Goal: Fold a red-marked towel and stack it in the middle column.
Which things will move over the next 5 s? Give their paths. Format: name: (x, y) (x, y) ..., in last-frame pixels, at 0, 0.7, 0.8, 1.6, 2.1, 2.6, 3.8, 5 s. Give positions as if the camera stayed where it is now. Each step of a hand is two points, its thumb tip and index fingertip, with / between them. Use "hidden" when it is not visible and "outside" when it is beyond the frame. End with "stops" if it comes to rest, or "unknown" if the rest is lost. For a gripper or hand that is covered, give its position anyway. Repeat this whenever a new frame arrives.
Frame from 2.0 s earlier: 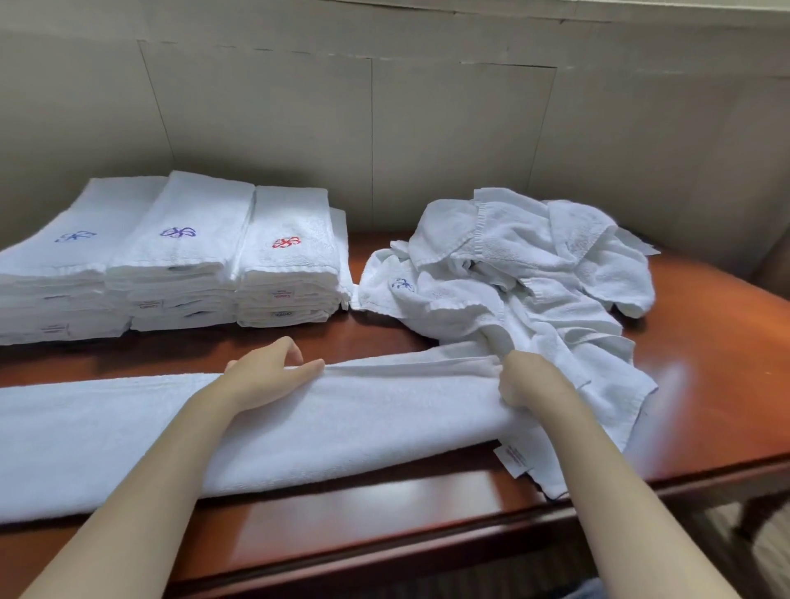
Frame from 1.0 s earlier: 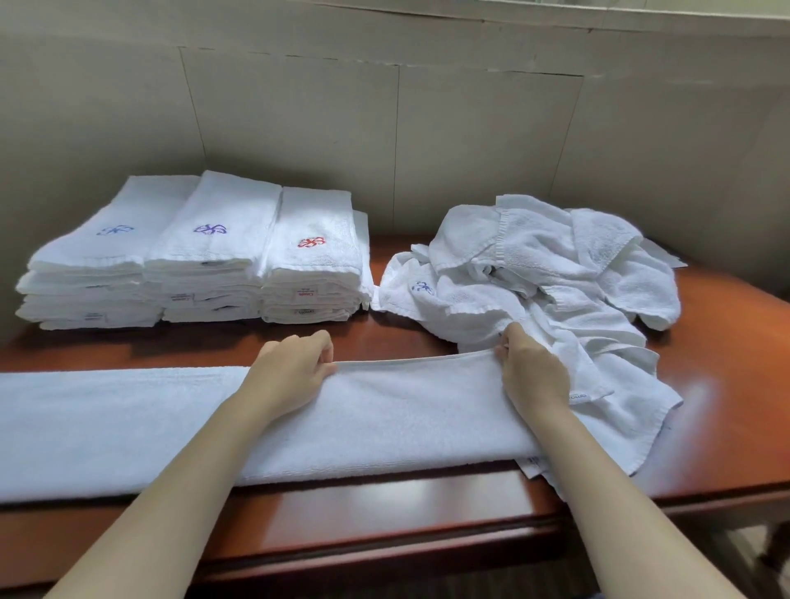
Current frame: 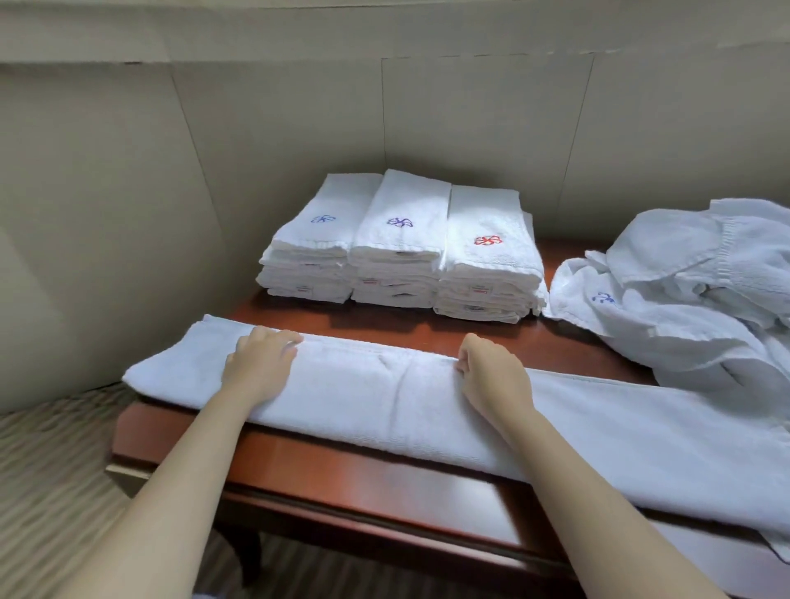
white towel with red flower emblem: (413, 405) (412, 398) (410, 397) (441, 398) (488, 397) (551, 417) (495, 388) (541, 395)
left hand: (289, 344)/(300, 336) (298, 331)/(294, 321) (265, 336)/(250, 327) (452, 331)/(460, 331) (389, 292)/(398, 301) (463, 335)/(411, 338) (374, 344)/(373, 346) (495, 277)/(489, 249)
right hand: (475, 361)/(467, 361) (455, 352)/(473, 356) (465, 352)/(471, 350) (498, 304)/(448, 322) (557, 368)/(551, 356) (705, 402)/(713, 425) (650, 364)/(639, 383) (416, 396)/(499, 278)

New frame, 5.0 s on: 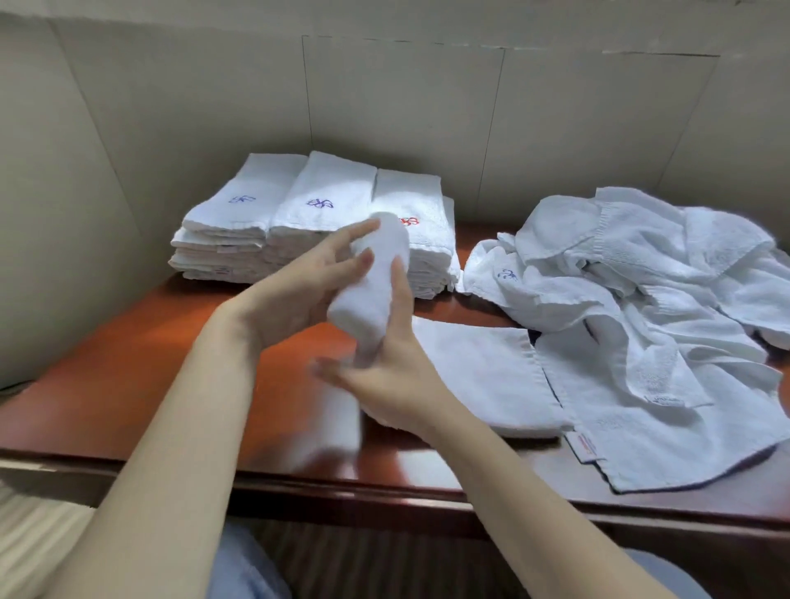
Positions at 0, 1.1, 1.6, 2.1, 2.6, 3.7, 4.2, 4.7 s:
white towel with red flower emblem: (426, 352) (407, 393) (398, 404) (401, 401) (405, 426) (459, 127) (415, 239) (408, 228)
left hand: (381, 247)/(384, 224) (340, 395)/(338, 371) (357, 407)/(349, 398) (365, 375)/(336, 388) (396, 345)/(385, 369) outside (384, 187)/(368, 179) (384, 178)/(382, 154)
right hand: (315, 361)/(391, 250) (498, 340)/(518, 335) (424, 319)/(430, 290) (475, 328)/(516, 310) (459, 336)/(471, 323) outside (433, 195)/(430, 205) (435, 197)/(439, 164)

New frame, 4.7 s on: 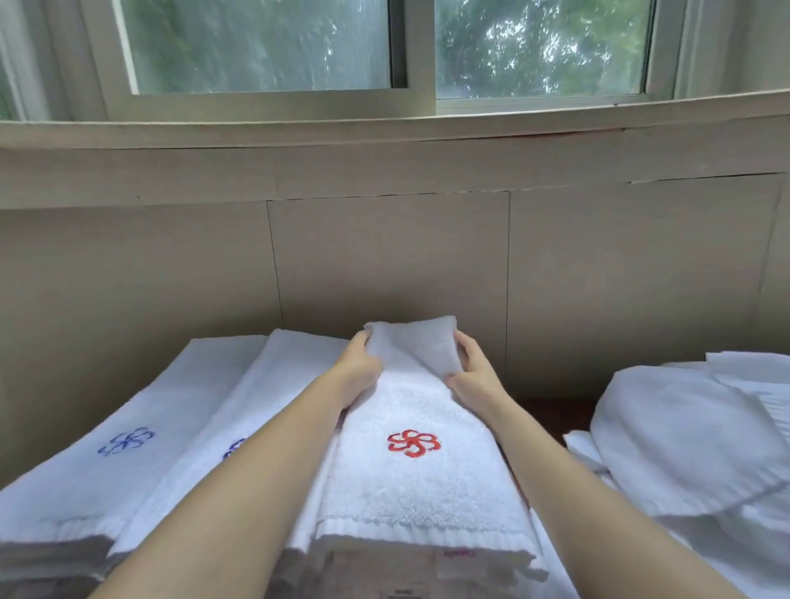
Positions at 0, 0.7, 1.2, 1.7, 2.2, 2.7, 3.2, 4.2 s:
left hand: (375, 361)/(369, 326) (412, 428)/(382, 413) (399, 364)/(375, 348) (417, 515)/(376, 448) outside outside outside unknown
right hand: (453, 385)/(451, 334) (445, 405)/(434, 407) (407, 365)/(424, 342) (455, 529)/(477, 470) outside outside outside outside

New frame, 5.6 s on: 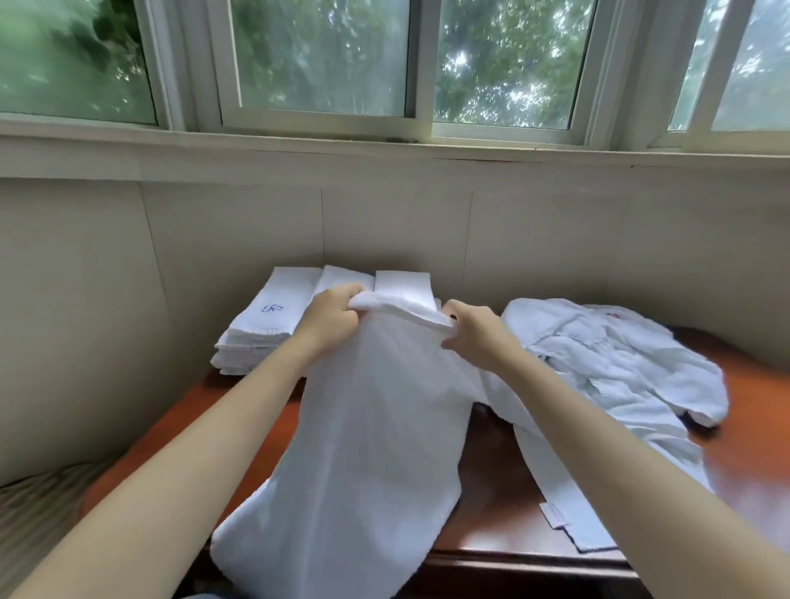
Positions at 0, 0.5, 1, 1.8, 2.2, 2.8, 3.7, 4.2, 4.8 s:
white towel with red flower emblem: (377, 426) (346, 358) (344, 371) (374, 452) (394, 500) (372, 495) (349, 486) (352, 293) (341, 488)
left hand: (349, 310)/(366, 310) (275, 262)/(238, 278) (187, 285)/(184, 278) (192, 417)/(217, 402) (327, 457)/(311, 436) (287, 431)/(264, 417) (249, 387)/(239, 392) (135, 142)/(155, 165) (273, 444)/(268, 439)
right hand: (445, 341)/(448, 327) (547, 266)/(529, 258) (547, 257)/(535, 253) (548, 415)/(553, 435) (496, 449)/(494, 436) (500, 462)/(525, 436) (442, 407)/(442, 398) (513, 190)/(527, 198) (451, 455)/(457, 464)

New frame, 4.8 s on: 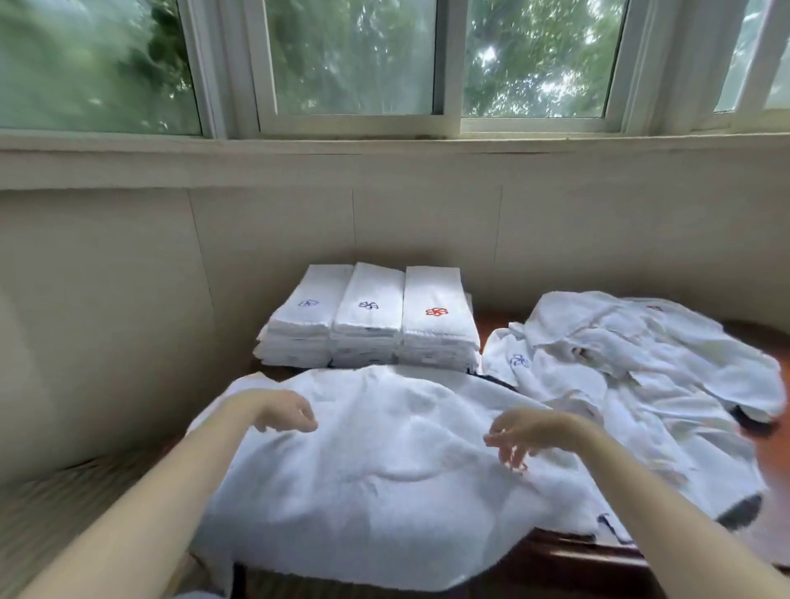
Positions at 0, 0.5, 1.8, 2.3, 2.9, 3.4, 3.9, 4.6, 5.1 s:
white towel with red flower emblem: (377, 469) (383, 476) (372, 476) (376, 474) (388, 475) (374, 458) (372, 466) (364, 479) (366, 478)
left hand: (313, 425)/(307, 422) (322, 420)/(304, 404) (272, 382)/(276, 374) (303, 405)/(284, 366) (290, 391)/(290, 388) (282, 370)/(281, 364) (248, 391)/(231, 374) (205, 392)/(212, 390) (189, 429)/(166, 368)
right hand: (483, 440)/(489, 450) (518, 426)/(509, 420) (495, 395)/(493, 395) (505, 418)/(504, 413) (521, 388)/(513, 377) (482, 368)/(493, 358) (505, 389)/(510, 381) (395, 431)/(391, 421) (447, 430)/(441, 421)

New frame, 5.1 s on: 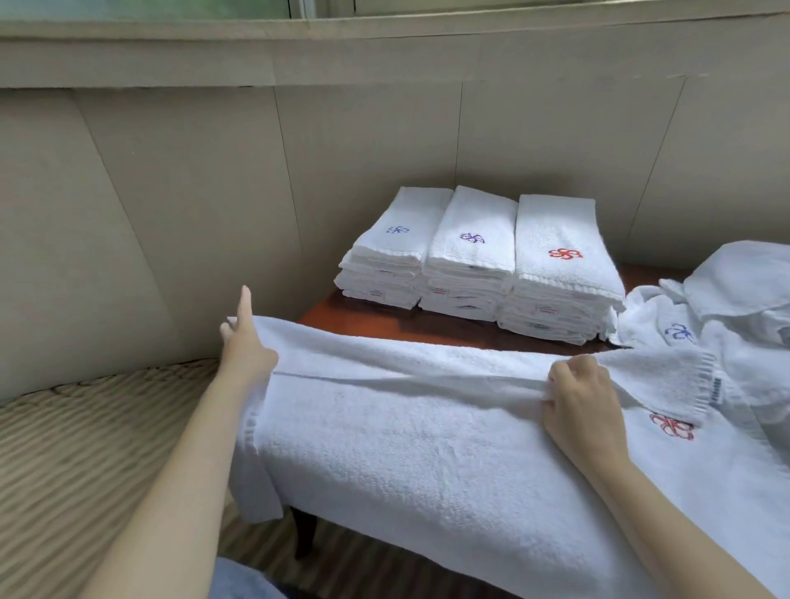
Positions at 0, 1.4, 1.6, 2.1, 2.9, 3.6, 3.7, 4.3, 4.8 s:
white towel with red flower emblem: (457, 451) (447, 450) (446, 451) (448, 458) (528, 461) (541, 463) (543, 464) (535, 471) (521, 472)
left hand: (265, 356)/(243, 287) (224, 364)/(231, 354) (314, 340)/(290, 322) (369, 361)/(386, 325) (483, 365)/(498, 323) (398, 347)/(397, 313) (396, 350)/(399, 320) (313, 313)/(316, 316) (400, 347)/(417, 325)
right hand: (571, 412)/(563, 399) (596, 408)/(603, 381) (579, 407)/(577, 390) (570, 427)/(547, 390) (788, 437)/(783, 434) outside outside outside (735, 414)/(717, 382)

